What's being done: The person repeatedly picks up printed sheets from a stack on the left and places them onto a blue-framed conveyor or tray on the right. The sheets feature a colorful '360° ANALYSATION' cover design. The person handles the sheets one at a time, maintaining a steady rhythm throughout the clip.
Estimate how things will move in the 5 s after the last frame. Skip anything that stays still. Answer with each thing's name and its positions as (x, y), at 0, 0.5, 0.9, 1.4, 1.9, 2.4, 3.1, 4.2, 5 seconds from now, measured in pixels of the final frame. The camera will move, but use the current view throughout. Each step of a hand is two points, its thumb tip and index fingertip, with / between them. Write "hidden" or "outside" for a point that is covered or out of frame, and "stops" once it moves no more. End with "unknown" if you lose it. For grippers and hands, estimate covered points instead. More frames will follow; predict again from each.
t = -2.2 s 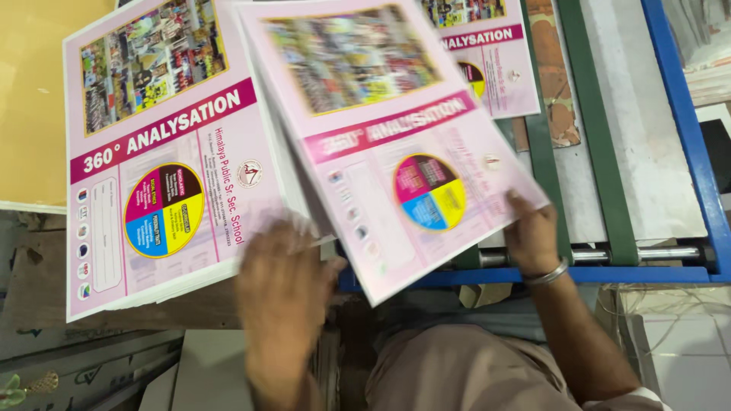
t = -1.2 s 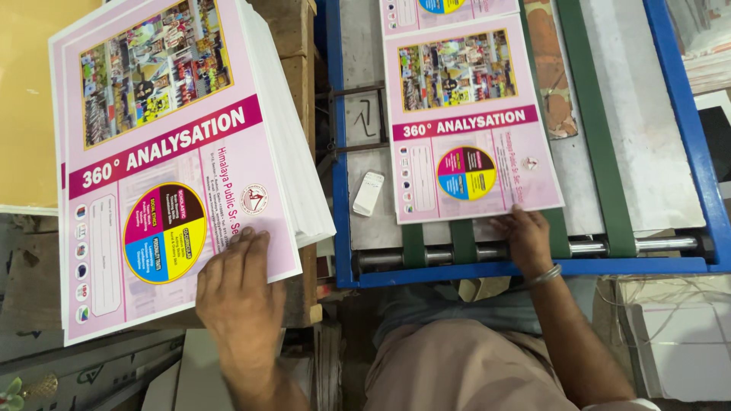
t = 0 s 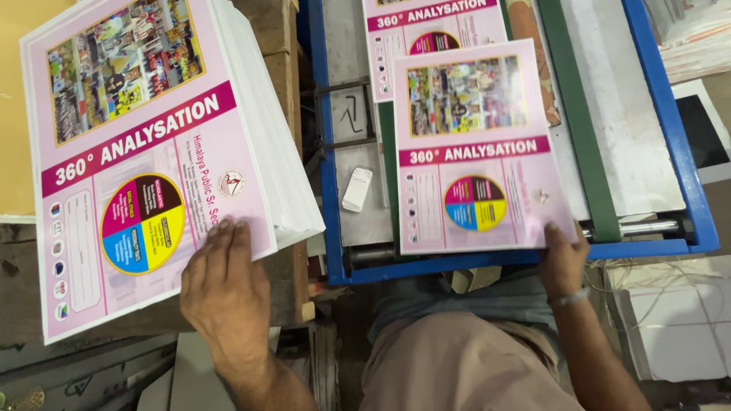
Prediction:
pink printed sheet: (473, 151) (460, 144) (457, 86) (457, 86) (457, 86) (457, 86) hidden hidden hidden
pink printed sheet: (139, 143) (150, 149) (148, 147) (285, 147) (469, 140) (460, 155) (445, 89) (445, 89) hidden
pink printed sheet: hidden hidden hidden (88, 170) (88, 170) (147, 150) (179, 150) (463, 176) (450, 96)
pink printed sheet: hidden hidden hidden hidden hidden hidden (51, 175) (146, 142) (143, 148)
left hand: (243, 252)/(239, 224) (248, 262)/(246, 236) (234, 269)/(227, 234) (427, 300)/(406, 256) (248, 238)/(244, 216) (242, 254)/(239, 221) (293, 264)/(282, 226) (239, 261)/(238, 226) (217, 270)/(205, 230)
right hand: (550, 226)/(550, 213) (538, 214)/(538, 208) (492, 214)/(483, 208) (437, 220)/(426, 199) (547, 206)/(548, 196) (534, 226)/(535, 217) (457, 226)/(441, 208) (544, 250)/(549, 235) (482, 213)/(470, 207)

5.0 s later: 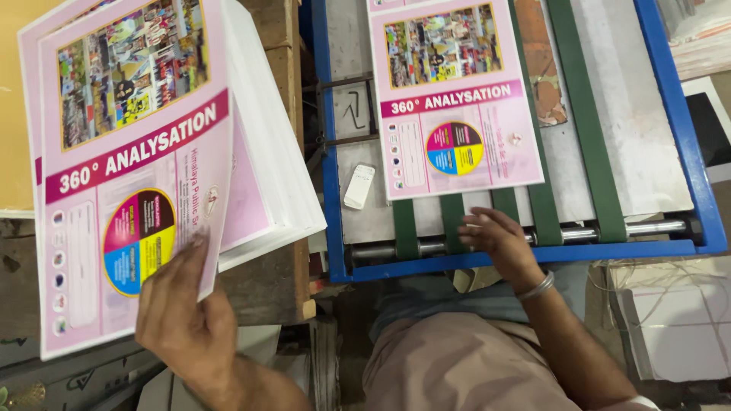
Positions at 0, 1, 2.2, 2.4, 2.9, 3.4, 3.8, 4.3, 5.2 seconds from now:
pink printed sheet: (139, 154) (475, 152) (435, 10) (435, 10) (435, 10) (435, 10) (435, 10) hidden hidden
pink printed sheet: (242, 200) (136, 133) (169, 141) (287, 141) (474, 126) (464, 162) (463, 116) (426, 86) (426, 86)
pink printed sheet: hidden hidden (63, 163) (63, 163) (63, 163) (146, 125) (143, 134) (232, 153) (472, 179)
pink printed sheet: hidden hidden hidden hidden hidden hidden hidden (48, 194) (132, 136)
left hand: (214, 276)/(202, 235) (248, 245)/(240, 219) (273, 266)/(260, 226) (417, 281)/(406, 233) (258, 238)/(254, 210) (264, 242)/(260, 230) (247, 258)/(248, 221) (397, 268)/(380, 223) (236, 209)/(222, 200)
right hand: (482, 217)/(471, 210) (556, 226)/(563, 209) (465, 219)/(448, 203) (433, 244)/(412, 215) (545, 198)/(550, 188) (536, 238)/(541, 227) (513, 200)/(505, 200) (434, 238)/(410, 203) (556, 255)/(556, 245)

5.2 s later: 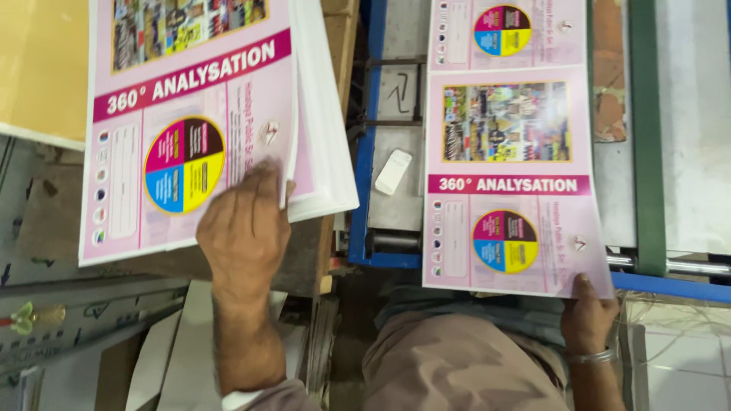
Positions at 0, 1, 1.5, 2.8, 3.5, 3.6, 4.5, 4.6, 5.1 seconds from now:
pink printed sheet: (508, 184) (513, 78) (513, 78) hidden hidden hidden hidden hidden hidden
pink printed sheet: (192, 89) (214, 95) (446, 73) outside outside outside outside outside hidden
pink printed sheet: hidden (309, 157) (309, 157) (226, 72) (457, 91) (502, 105) (512, 126) (514, 115) outside
pink printed sheet: hidden hidden hidden (205, 76) (205, 76) (205, 76) (225, 87) (225, 89) (334, 89)
left hand: (281, 175)/(271, 164) (276, 227)/(259, 182) (365, 237)/(338, 197) (258, 208)/(258, 174) (330, 211)/(311, 169) (308, 203)/(300, 163) (308, 222)/(299, 192) (299, 229)/(298, 189) (429, 256)/(427, 206)
right hand: (582, 274)/(584, 264) (500, 220)/(484, 205) (537, 183)/(540, 164) (515, 218)/(503, 209) (555, 187)/(554, 173) (579, 194)/(581, 181) (566, 213)/(563, 206) (553, 211)/(544, 206) (475, 246)/(448, 208)

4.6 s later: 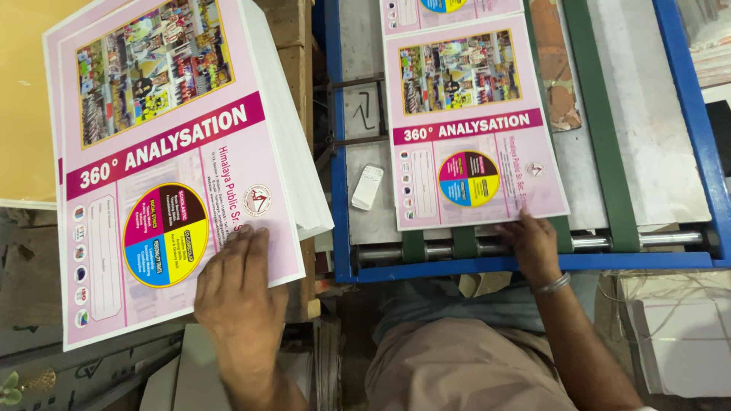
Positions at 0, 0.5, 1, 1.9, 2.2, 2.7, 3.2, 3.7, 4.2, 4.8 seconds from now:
pink printed sheet: (467, 127) (433, 15) (433, 15) (433, 15) (433, 15) hidden hidden hidden hidden hidden
pink printed sheet: (166, 148) (258, 149) (456, 121) (467, 140) (444, 17) (444, 17) (444, 17) (444, 17) (444, 17) hidden
pink printed sheet: hidden (90, 166) (90, 166) (166, 145) (156, 141) (315, 125) (482, 154) (467, 158) (444, 13) (444, 13)
pink printed sheet: hidden hidden hidden hidden (262, 187) (262, 187) (158, 131) (164, 139) (161, 137) (354, 118)
left hand: (268, 270)/(260, 231) (399, 279)/(388, 231) (266, 239)/(253, 206) (273, 267)/(267, 236) (190, 275)/(189, 231) (409, 297)/(387, 253) (263, 242)/(262, 217) (262, 250)/(258, 220) (230, 257)/(226, 222) (380, 291)/(359, 249)
right hand: (523, 210)/(515, 206) (444, 262)/(415, 226) (542, 192)/(541, 188) (532, 215)/(529, 208) (504, 221)/(494, 215) (458, 210)/(458, 184) (557, 229)/(566, 216) (535, 238)/(536, 229) (498, 224)/(488, 216) (496, 195)/(491, 178)

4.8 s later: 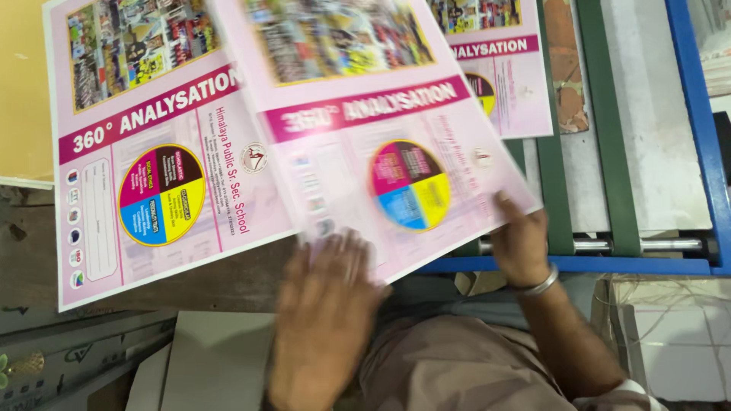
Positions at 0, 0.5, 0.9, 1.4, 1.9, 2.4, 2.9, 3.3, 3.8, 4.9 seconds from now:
pink printed sheet: (368, 114) (482, 168) (477, 155) (462, 6) (462, 6) (462, 6) (462, 6) (462, 6) hidden hidden
pink printed sheet: (158, 116) (170, 125) (175, 128) (158, 132) (320, 106) (491, 137) (478, 152) (462, 98) stops
pink printed sheet: hidden hidden hidden (255, 189) (255, 189) (167, 120) (178, 127) (169, 128) (255, 151) (477, 151)
pink printed sheet: hidden hidden hidden hidden hidden hidden hidden hidden (89, 165) (184, 125)
left hand: (383, 290)/(363, 248) (280, 240)/(277, 215) (275, 248)/(271, 218) (209, 264)/(200, 226) (423, 293)/(399, 245) (275, 241)/(271, 209) (276, 236)/(266, 216) (246, 257)/(243, 211) (425, 286)/(404, 232) (292, 246)/(274, 213)
right hand: (501, 197)/(496, 180) (558, 251)/(562, 238) (547, 238)/(546, 232) (501, 225)/(491, 217) (461, 211)/(449, 195) (568, 218)/(571, 202) (554, 235)/(555, 229) (508, 222)/(499, 216) (449, 219)/(436, 199) (555, 233)/(561, 231)

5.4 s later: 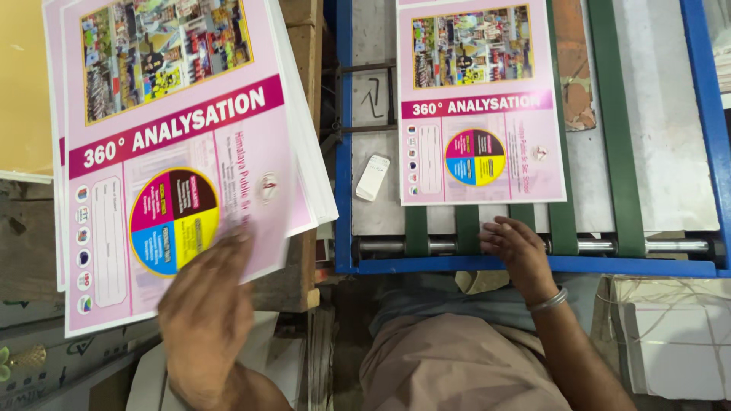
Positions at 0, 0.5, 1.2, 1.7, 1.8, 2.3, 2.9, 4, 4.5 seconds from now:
pink printed sheet: (176, 131) (302, 134) (489, 170) (480, 132) (477, 122) (473, 79) (473, 79) (473, 79) hidden
pink printed sheet: hidden (104, 153) (165, 113) (175, 112) (172, 112) (176, 118) (363, 105) (473, 104) (463, 62)
pink printed sheet: hidden hidden hidden hidden hidden hidden (170, 111) (170, 111) (153, 115)
left hand: (249, 274)/(246, 235) (424, 311)/(411, 264) (277, 235)/(269, 209) (280, 245)/(275, 220) (283, 253)/(274, 220) (241, 256)/(239, 225) (437, 290)/(437, 259) (369, 277)/(348, 245) (257, 252)/(245, 220)
right hand: (504, 225)/(495, 216) (445, 225)/(437, 203) (560, 254)/(568, 238) (540, 210)/(541, 202) (533, 201)/(529, 194) (504, 174)/(492, 177) (494, 183)/(490, 166) (528, 173)/(527, 169) (522, 187)/(513, 183)

